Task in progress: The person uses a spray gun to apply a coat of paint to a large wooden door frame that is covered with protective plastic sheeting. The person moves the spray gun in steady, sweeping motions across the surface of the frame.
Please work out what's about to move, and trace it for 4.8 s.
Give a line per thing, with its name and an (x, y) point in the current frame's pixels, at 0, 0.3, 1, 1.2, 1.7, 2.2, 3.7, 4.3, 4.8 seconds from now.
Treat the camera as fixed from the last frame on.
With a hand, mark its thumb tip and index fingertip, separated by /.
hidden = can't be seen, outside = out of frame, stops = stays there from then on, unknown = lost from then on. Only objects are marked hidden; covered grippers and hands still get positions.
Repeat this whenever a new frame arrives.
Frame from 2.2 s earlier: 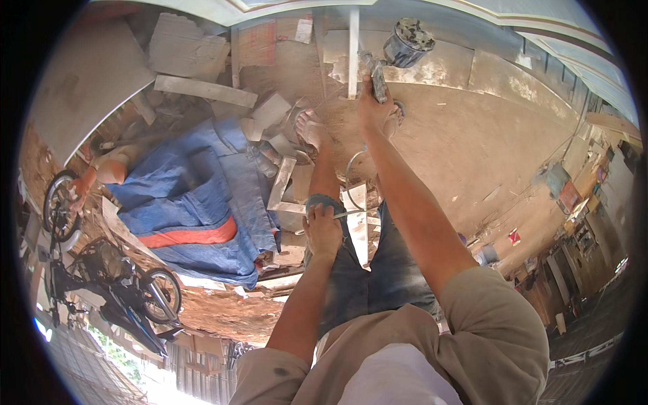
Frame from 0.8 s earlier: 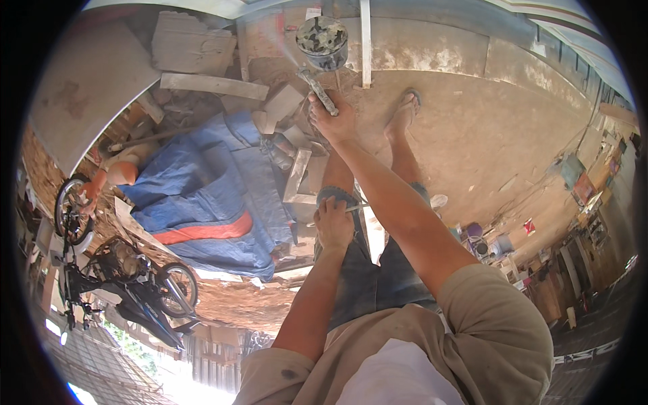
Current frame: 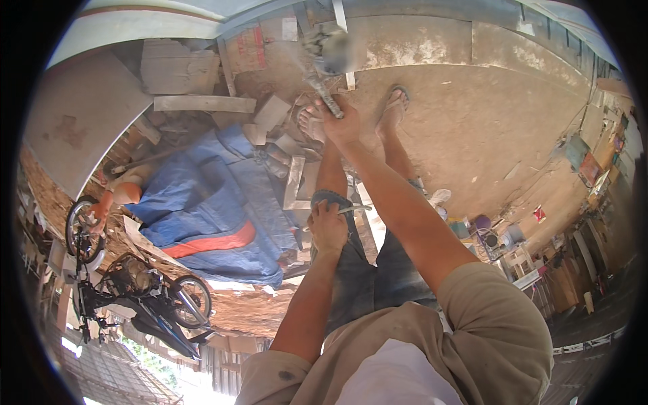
paint-crusted spray gun with metal cup: (322, 89) (332, 80) (476, 44) (505, 47) (499, 58) (514, 62) (505, 67) (528, 66) (564, 78)
thin blue-grey air hose: (351, 208) (352, 207) (391, 175) (409, 164) (411, 177) (410, 175) (475, 182) (520, 158) (545, 158)
left hand: (338, 215)/(336, 205) (338, 213)/(335, 203) (348, 201)/(346, 193) (356, 204)/(353, 198) (359, 218)/(354, 207) (358, 220)/(353, 207) (452, 141)/(446, 139) (515, 90)/(508, 93) (546, 107)/(543, 107)
right hand: (319, 102)/(324, 102) (324, 90)/(331, 91) (471, 43)/(467, 51) (502, 44)/(497, 50) (497, 54)/(489, 60) (512, 58)/(505, 63) (509, 69)/(500, 74) (532, 67)/(523, 69) (567, 82)/(557, 83)

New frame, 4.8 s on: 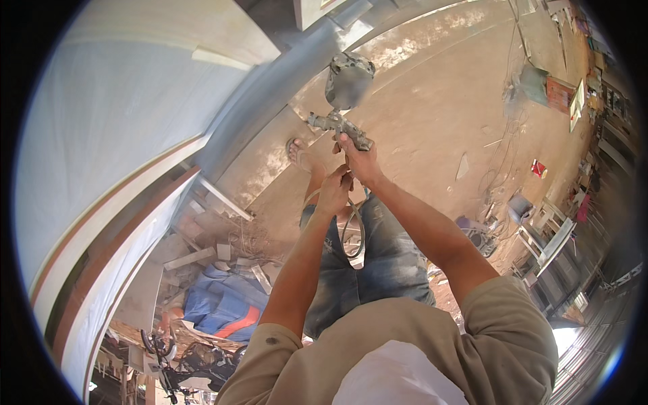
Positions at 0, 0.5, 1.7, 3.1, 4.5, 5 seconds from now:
paint-crusted spray gun with metal cup: (341, 126) (389, 76) (418, 33) (431, 35) (438, 15) (420, 26)
thin blue-grey air hose: (361, 235) (410, 184) (435, 176) (426, 178) (426, 169) (428, 166)
left hand: (349, 173)/(353, 170) (392, 127)/(389, 124) (412, 179)/(405, 177) (403, 176)/(397, 177) (403, 173)/(397, 174) (398, 167)/(393, 169)
right hand: (340, 135)/(336, 144) (388, 81)/(382, 92) (416, 33)/(415, 42) (426, 33)/(425, 43) (433, 14)/(433, 24) (417, 25)/(419, 36)

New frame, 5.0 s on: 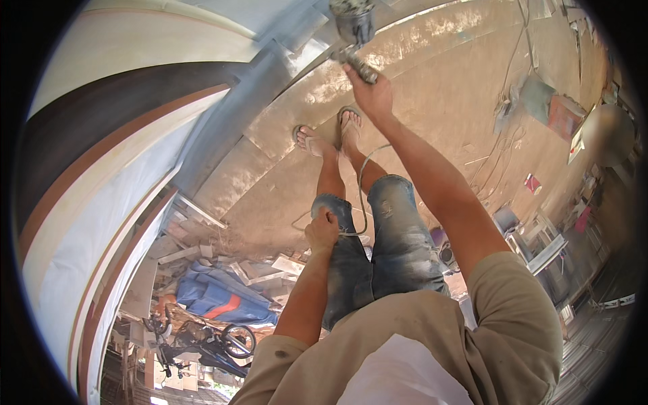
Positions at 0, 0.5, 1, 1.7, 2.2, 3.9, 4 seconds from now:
paint-crusted spray gun with metal cup: (355, 63) (431, 25) outside outside outside outside outside
thin blue-grey air hose: (364, 213) (391, 165) (449, 131) (462, 137) (460, 130) (519, 85) (520, 83)
left hand: (331, 214)/(327, 214) (333, 187)/(328, 187) (407, 184)/(400, 186) (437, 176)/(430, 179) (440, 175)/(432, 178) (502, 70)/(495, 71) (503, 67)/(496, 69)
right hand: (346, 67)/(357, 74) (424, 22)/(427, 34) outside outside/(474, 2) outside outside outside

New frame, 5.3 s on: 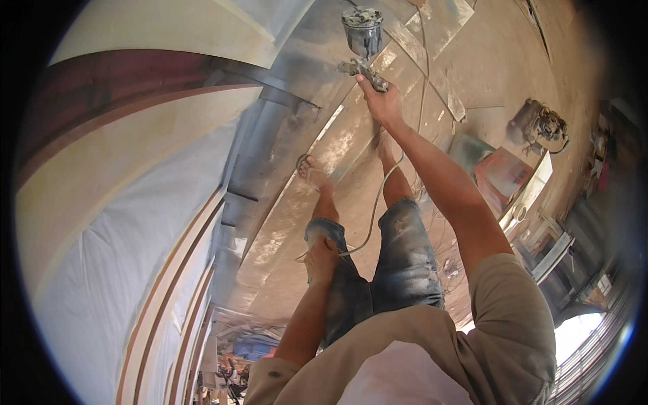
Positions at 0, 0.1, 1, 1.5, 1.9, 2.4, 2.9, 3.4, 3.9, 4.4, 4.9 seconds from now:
paint-crusted spray gun with metal cup: (367, 73) (373, 63) (382, 55) (406, 20) (378, 57) (403, 17) (486, 118) hidden hidden hidden hidden
thin blue-grey air hose: (373, 218) (379, 209) (408, 192) (410, 186) (411, 187) (418, 182) (513, 206) outside outside (607, 319) hidden
left hand: (328, 239)/(325, 243) (333, 237)/(330, 240) (377, 230)/(372, 235) (379, 231)/(374, 234) (380, 230)/(376, 234) (386, 228)/(380, 230) (406, 212)/(386, 189) unknown
right hand: (358, 77)/(366, 83) (365, 68)/(373, 74) (380, 58)/(384, 64) (400, 22)/(404, 32) (378, 60)/(382, 63) (397, 21)/(404, 32) (495, 145)/(475, 139) unknown

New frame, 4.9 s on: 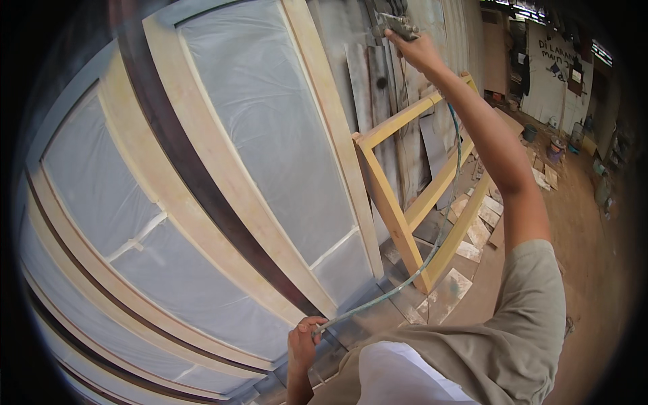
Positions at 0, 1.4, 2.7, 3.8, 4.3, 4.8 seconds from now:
paint-crusted spray gun with metal cup: (397, 24) (400, 212) (401, 257) (368, 5) (362, 58) (389, 209)
thin blue-grey air hose: (417, 273) (405, 299) (404, 343) (386, 252) (387, 278) (393, 307)
left hand: (302, 321)/(322, 323) (335, 343)/(348, 356) (349, 383)/(353, 390) (313, 322)/(320, 327) (311, 330)/(318, 336) (366, 309)/(374, 312)
right hand: (385, 32)/(400, 49) (396, 217)/(402, 222) (397, 260)/(404, 264) (350, 12)/(365, 15) (348, 69)/(366, 74) (382, 215)/(389, 219)

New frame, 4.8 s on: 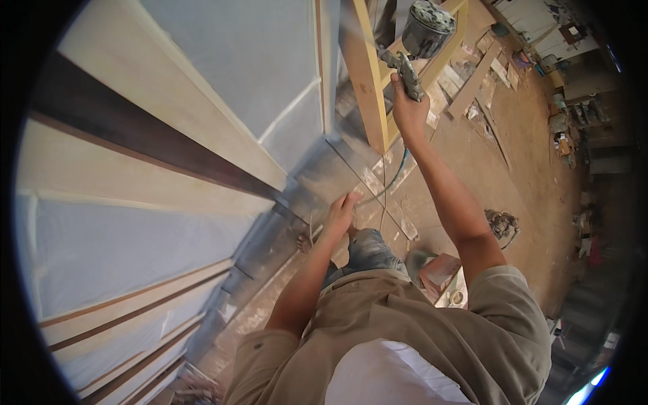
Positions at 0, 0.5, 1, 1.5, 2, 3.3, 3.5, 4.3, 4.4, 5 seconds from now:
paint-crusted spray gun with metal cup: (404, 69) (371, 130) (362, 148) (377, 121) (439, 28) outside (396, 19) (355, 133) (353, 139) (345, 148)
thin blue-grey air hose: (383, 192) (336, 185) (335, 213) (349, 192) (409, 123) (344, 190) (339, 224) (349, 267) (352, 273) (354, 273)
left hand: (352, 197)/(357, 197) (377, 168)/(383, 166) (374, 180)/(378, 177) (382, 160)/(386, 158) (410, 141)/(415, 141) (262, 277)/(259, 282) (262, 289)/(258, 297) (318, 336)/(317, 341) (325, 339)/(323, 345) (324, 339)/(325, 348)
right hand: (394, 76)/(397, 82) (366, 134)/(369, 140) (359, 152)/(364, 157) (370, 125)/(374, 130) (422, 34)/(423, 39) outside (376, 23)/(388, 33) (348, 138)/(354, 144) (348, 143)/(353, 149) (340, 151)/(347, 157)

